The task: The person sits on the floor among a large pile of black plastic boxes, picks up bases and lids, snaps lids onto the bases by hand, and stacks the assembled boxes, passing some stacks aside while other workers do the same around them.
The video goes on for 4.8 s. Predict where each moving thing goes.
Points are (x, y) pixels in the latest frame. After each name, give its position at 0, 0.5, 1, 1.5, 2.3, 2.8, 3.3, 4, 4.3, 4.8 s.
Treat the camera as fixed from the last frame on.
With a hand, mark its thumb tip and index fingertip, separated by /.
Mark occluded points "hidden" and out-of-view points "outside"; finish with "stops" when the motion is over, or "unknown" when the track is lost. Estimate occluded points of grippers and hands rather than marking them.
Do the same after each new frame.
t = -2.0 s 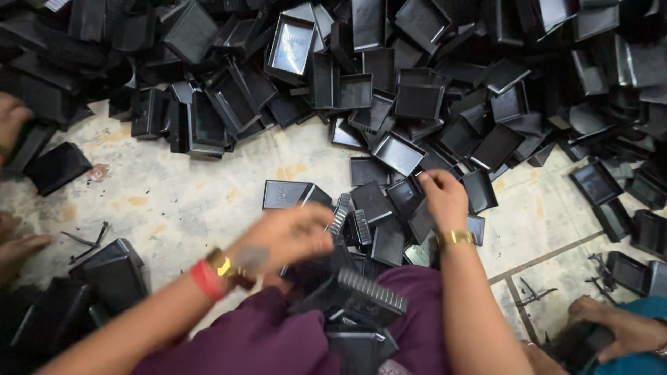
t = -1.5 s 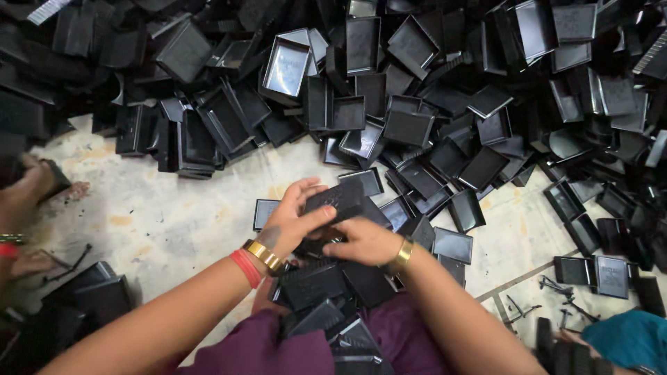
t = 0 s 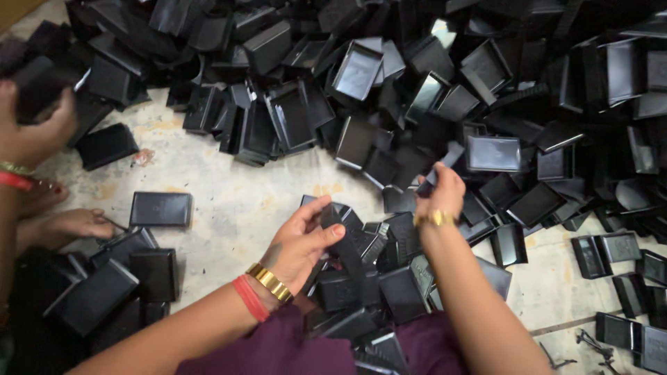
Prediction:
black ribbed plastic box: (344, 245) (372, 271) (391, 296) (412, 299) (412, 299) hidden hidden hidden hidden hidden
black ribbed plastic box: hidden (321, 180) (321, 180) (305, 175) (282, 205) (374, 245) (378, 285) (401, 311) stops
black ribbed plastic box: hidden hidden (330, 230) (330, 230) (330, 230) (330, 230) (330, 230) (330, 230) (330, 230) (306, 222)
left hand: (341, 232)/(334, 199) (361, 274)/(362, 224) (366, 333)/(379, 297) (290, 194)/(293, 190) (265, 211)/(279, 192) (383, 273)/(363, 198) (365, 289)/(351, 267) (289, 242)/(298, 207) (280, 225)/(288, 210) (313, 201)/(302, 179)
right hand: (437, 163)/(441, 162) (400, 296)/(393, 258) (431, 219)/(407, 238) (388, 181)/(386, 179) (418, 207)/(416, 179) (393, 256)/(386, 232) (395, 311)/(381, 278) (392, 181)/(399, 172) (394, 169)/(403, 130) (427, 185)/(421, 179)

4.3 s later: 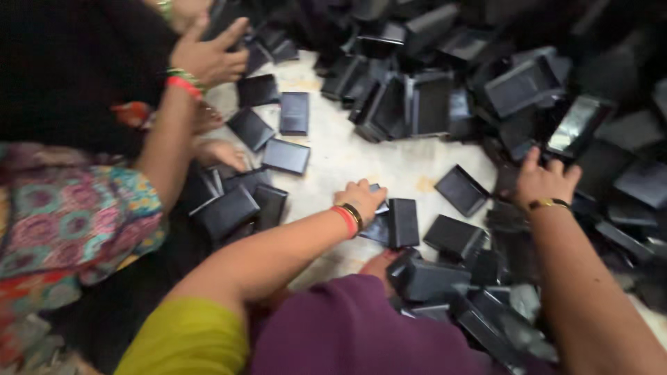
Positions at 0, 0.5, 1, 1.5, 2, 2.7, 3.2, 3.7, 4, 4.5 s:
black ribbed plastic box: (403, 222) (408, 209) (453, 251) (446, 254) (439, 257) (494, 332) (494, 332) (494, 332) (494, 332) hidden
black ribbed plastic box: hidden hidden hidden hidden hidden hidden (418, 252) (411, 235) (442, 240) (448, 275)
left hand: (372, 204)/(382, 193) (421, 191)/(413, 166) (442, 234)/(449, 210) (449, 270)/(450, 215) (432, 250)/(428, 216) (453, 315)/(464, 289) (397, 281)/(409, 237) (400, 272)/(402, 215) (432, 258)/(433, 224) (425, 244)/(437, 222)
right hand: (507, 186)/(534, 146) (554, 213)/(548, 205) (458, 267)/(470, 233) (469, 271)/(460, 243) (429, 291)/(444, 248) (571, 246)/(580, 231) (419, 268)/(419, 266) (533, 199)/(540, 201) (559, 229)/(570, 231) (465, 252)/(462, 225)

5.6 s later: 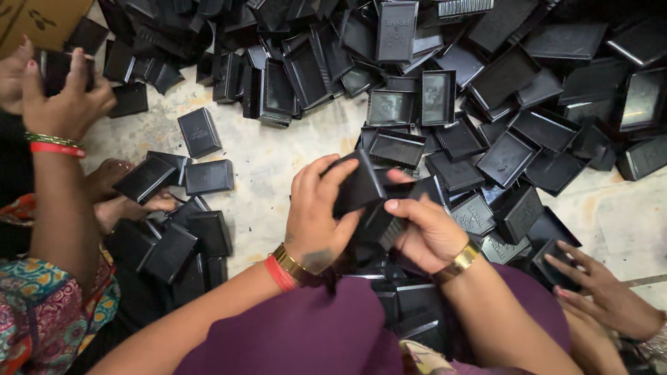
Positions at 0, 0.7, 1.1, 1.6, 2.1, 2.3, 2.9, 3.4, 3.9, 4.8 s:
black ribbed plastic box: (360, 187) (356, 206) (421, 255) stops
black plastic box lid: (332, 179) (332, 179) (332, 179) (333, 197) (242, 143) stops
black ribbed plastic box: hidden hidden hidden hidden (273, 157) (275, 163) (278, 175) (313, 210) (255, 180) (314, 190)
left hand: (357, 213)/(345, 162) (353, 209)/(339, 176) (362, 212)/(372, 194) (321, 214)/(330, 185) (264, 156)/(259, 148) (272, 162)/(278, 163) (267, 186)/(331, 181) (328, 207)/(371, 225) (313, 200)/(291, 163) (357, 225)/(344, 154)
right hand: (396, 202)/(394, 170) (364, 241)/(364, 190) (457, 162)/(452, 142) (430, 163)/(444, 144) (401, 185)/(406, 158) (403, 178)/(412, 156) (531, 87)/(537, 81) (431, 71)/(426, 15) (450, 70)/(471, 25) (410, 220)/(397, 194)

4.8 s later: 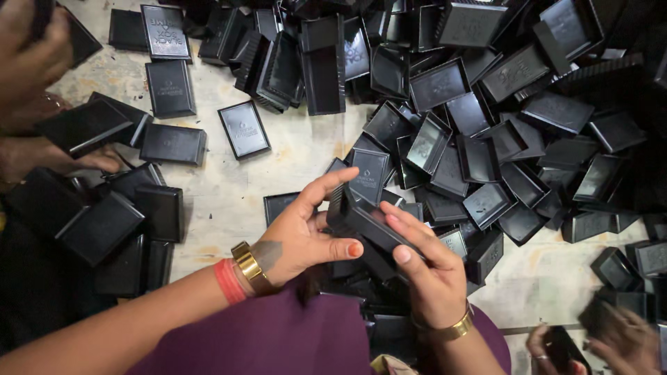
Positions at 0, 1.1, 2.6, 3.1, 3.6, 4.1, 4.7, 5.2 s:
black ribbed plastic box: (367, 229) (417, 332) (417, 332) (417, 332) hidden hidden hidden hidden
black ribbed plastic box: hidden (395, 123) (414, 210) (400, 207) (422, 330) stops
left hand: (357, 250)/(352, 168) (370, 136)/(372, 124) (405, 236)/(404, 140) (394, 212)/(376, 167) (402, 277)/(410, 246) (342, 158)/(360, 141) (313, 87)/(315, 84) (284, 183)/(301, 152)
right hand: (403, 251)/(394, 222) (408, 116)/(409, 98) (422, 228)/(421, 190) (401, 249)/(403, 196) (482, 180)/(470, 176) (500, 124)/(504, 123) (425, 175)/(423, 146) (420, 209)/(432, 192)

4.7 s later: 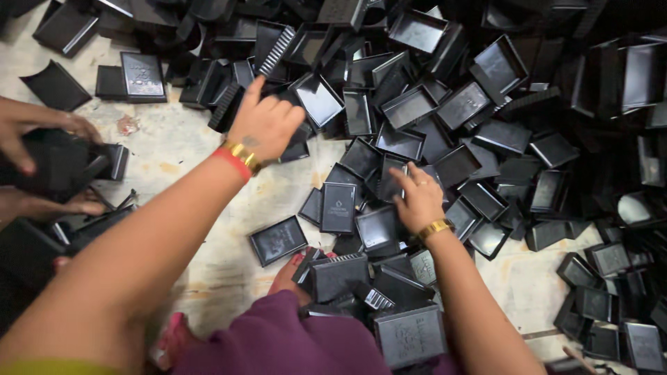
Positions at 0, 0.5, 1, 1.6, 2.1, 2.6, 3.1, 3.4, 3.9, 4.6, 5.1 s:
black ribbed plastic box: hidden (393, 215) (426, 208) (413, 181) (378, 203) (385, 255) (402, 283) (402, 283) hidden hidden hidden
black plastic box lid: (317, 100) (317, 100) (317, 100) (317, 100) (317, 100) (317, 100) (263, 164) (264, 156) hidden hidden hidden
black ribbed plastic box: hidden hidden hidden hidden hidden hidden hidden hidden (361, 128) (374, 198) (368, 228)
left hand: (289, 124)/(290, 122) (266, 215)/(281, 184) (270, 192)/(275, 185) (352, 226)/(361, 185) (371, 201)/(375, 190) (363, 223)/(346, 219) (278, 182)/(284, 176) (263, 170)/(264, 167) (280, 209)/(269, 166) (357, 235)/(341, 210) (368, 249)/(340, 180)
right hand: (398, 197)/(394, 171) (397, 230)/(406, 213) (432, 208)/(437, 197) (399, 202)/(411, 168) (392, 223)/(388, 194) (416, 242)/(400, 226) (391, 210)/(412, 174) (378, 179)/(392, 152) (360, 145)/(368, 122) (374, 245)/(385, 184) (384, 259)/(384, 215)

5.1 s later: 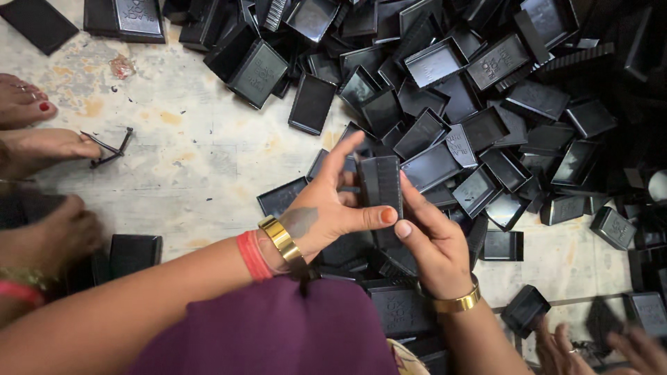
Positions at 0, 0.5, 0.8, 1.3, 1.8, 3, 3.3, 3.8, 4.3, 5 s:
black ribbed plastic box: (380, 193) (382, 205) (395, 234) (411, 253) (411, 253) hidden hidden hidden hidden hidden
black plastic box half: (312, 103) (312, 103) (312, 103) (316, 107) (288, 150) hidden hidden hidden hidden hidden
black ribbed plastic box: hidden hidden hidden hidden hidden (386, 302) (373, 298) (355, 236) (342, 249) (361, 192)
left hand: (388, 214)/(358, 139) (384, 203)/(367, 157) (364, 211)/(349, 196) (299, 129)/(300, 122) (278, 163)/(298, 137) (394, 272)/(383, 231) (389, 265)/(387, 231) (372, 199)/(386, 171) (362, 219)/(367, 178) (358, 201)/(350, 147)
right hand: (400, 225)/(403, 180) (390, 252)/(400, 198) (417, 248)/(409, 217) (447, 174)/(445, 162) (426, 180)/(455, 147) (461, 189)/(481, 169) (476, 185)/(489, 167) (391, 169)/(385, 164) (388, 69)/(372, 38) (375, 231)/(376, 182)

